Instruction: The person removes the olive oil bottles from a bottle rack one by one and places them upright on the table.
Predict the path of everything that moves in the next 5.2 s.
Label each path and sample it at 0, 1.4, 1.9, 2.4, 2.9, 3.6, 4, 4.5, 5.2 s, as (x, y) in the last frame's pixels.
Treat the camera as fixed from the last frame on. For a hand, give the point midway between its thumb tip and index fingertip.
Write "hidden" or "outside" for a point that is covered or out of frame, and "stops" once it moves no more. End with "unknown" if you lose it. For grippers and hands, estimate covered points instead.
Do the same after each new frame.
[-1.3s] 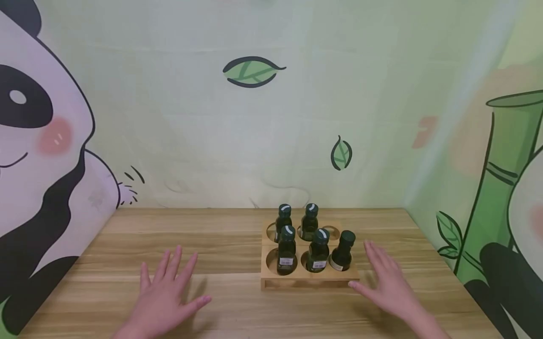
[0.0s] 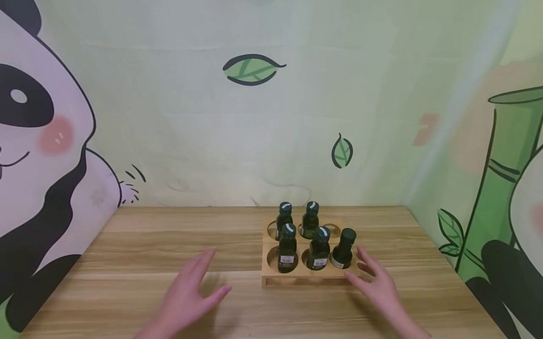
dark green olive oil bottle: (288, 250) (288, 250) (288, 250) (288, 250) (288, 250) (288, 249) (287, 249) (280, 242) (255, 228)
left hand: (223, 258) (263, 245) (276, 238) (283, 233) (286, 227) (288, 224) (286, 225) (277, 217) (253, 205)

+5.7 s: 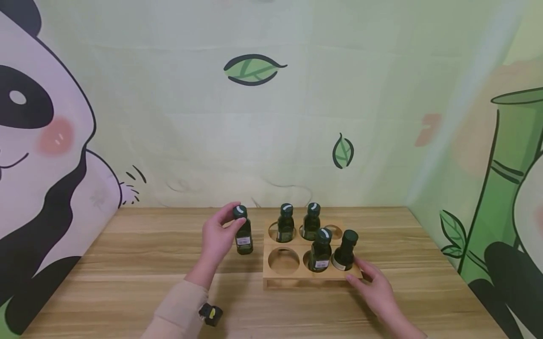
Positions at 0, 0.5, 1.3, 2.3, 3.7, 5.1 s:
dark green olive oil bottle: (243, 231) (235, 231) (230, 232) stops
left hand: (242, 208) (236, 208) (231, 209) (228, 210) (230, 236) (283, 248)

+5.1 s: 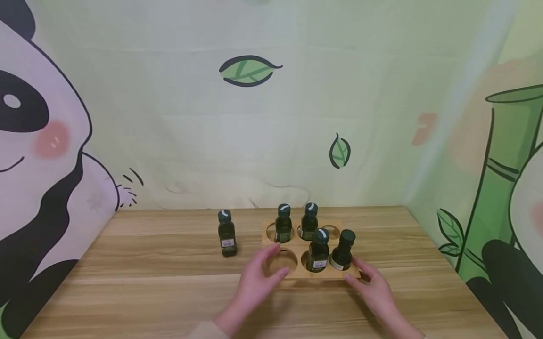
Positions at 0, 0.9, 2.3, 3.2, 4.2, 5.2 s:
dark green olive oil bottle: (318, 251) (318, 251) (318, 251) (319, 251) (312, 235) (274, 233)
left hand: (280, 249) (302, 242) (318, 231) (317, 229) (305, 213) (269, 208)

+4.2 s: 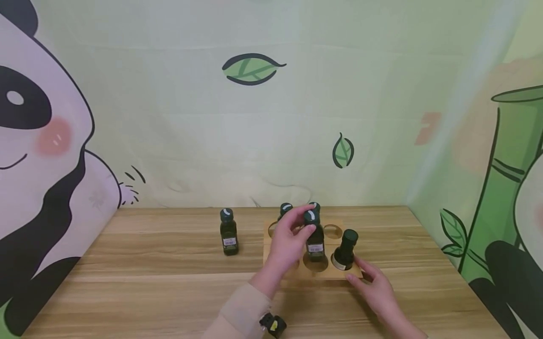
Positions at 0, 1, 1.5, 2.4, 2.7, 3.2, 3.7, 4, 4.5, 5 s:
dark green olive oil bottle: (314, 234) (276, 232) (252, 234) (212, 238) (207, 237) stops
left hand: (308, 212) (272, 207) (250, 209) (211, 213) (207, 212) stops

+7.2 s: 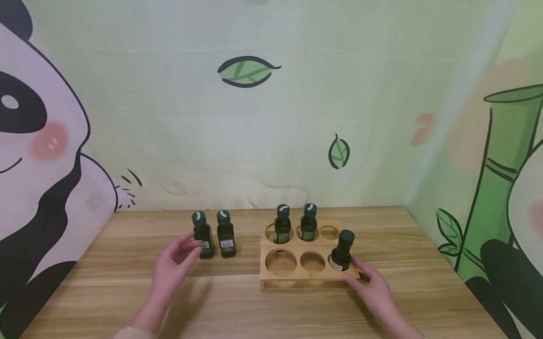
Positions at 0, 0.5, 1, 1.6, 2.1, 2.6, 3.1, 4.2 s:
left hand: (201, 236) (225, 242) (246, 245) (272, 239) (294, 237) (312, 235) (330, 233) (340, 232)

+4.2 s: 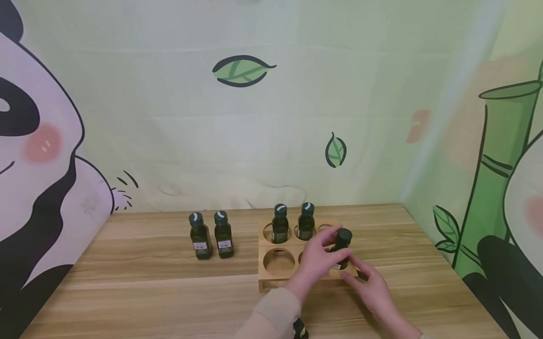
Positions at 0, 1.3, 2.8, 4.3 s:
round dark olive oil bottle: (340, 250) (341, 244) (278, 238) (213, 251)
left hand: (338, 231) (336, 219) (271, 211) (211, 224)

